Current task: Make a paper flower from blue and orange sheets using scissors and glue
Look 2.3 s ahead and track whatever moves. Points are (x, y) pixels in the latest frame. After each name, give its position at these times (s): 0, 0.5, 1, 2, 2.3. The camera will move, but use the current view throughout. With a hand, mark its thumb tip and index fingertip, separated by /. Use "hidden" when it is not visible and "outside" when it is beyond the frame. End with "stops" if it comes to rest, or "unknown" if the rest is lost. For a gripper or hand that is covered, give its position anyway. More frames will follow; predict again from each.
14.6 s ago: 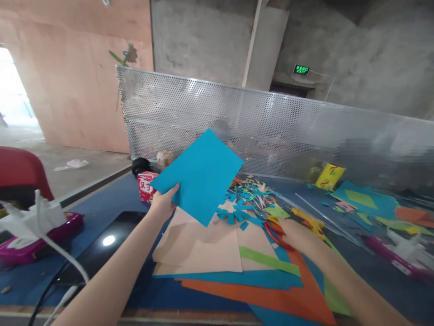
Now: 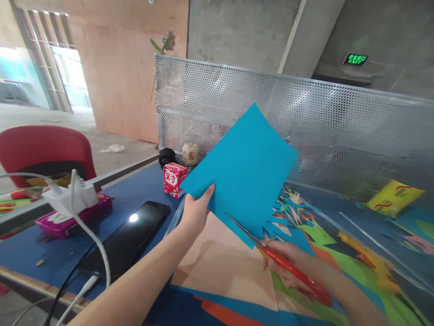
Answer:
blue paper sheet: (243, 175) (244, 175) (246, 178) (216, 153) (221, 154)
red and yellow scissors: (275, 256) (273, 255) (271, 255) (253, 244) (248, 242)
left hand: (215, 183)/(207, 175) (215, 184)/(207, 176) (215, 184)/(208, 177) (194, 178)/(186, 173) (197, 178)/(190, 171)

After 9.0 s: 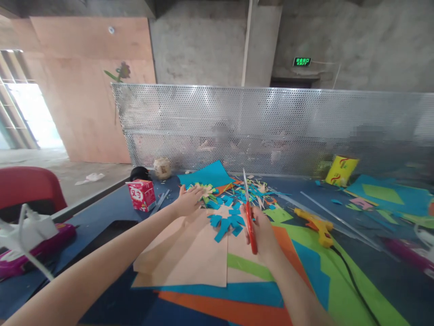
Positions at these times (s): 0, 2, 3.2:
left hand: (203, 201)/(208, 192) (199, 190)/(205, 179) (217, 197)/(221, 189)
right hand: (241, 208)/(242, 213) (244, 212)/(250, 214) (246, 213)/(256, 215)

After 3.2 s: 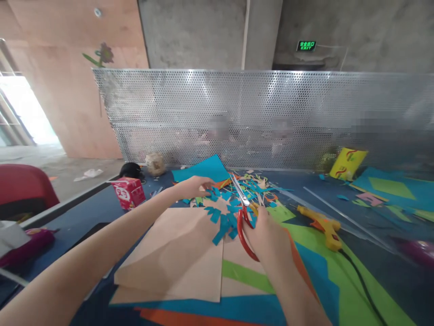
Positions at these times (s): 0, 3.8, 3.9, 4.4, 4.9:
red and yellow scissors: (245, 214) (243, 214) (242, 215) (203, 213) (167, 223)
green and peach paper flower: (201, 197) hidden (199, 192) (190, 194) (190, 194)
right hand: (243, 214)/(255, 216) (242, 216)/(253, 219) (242, 216)/(252, 219) (203, 217)/(213, 210) (218, 219)/(219, 219)

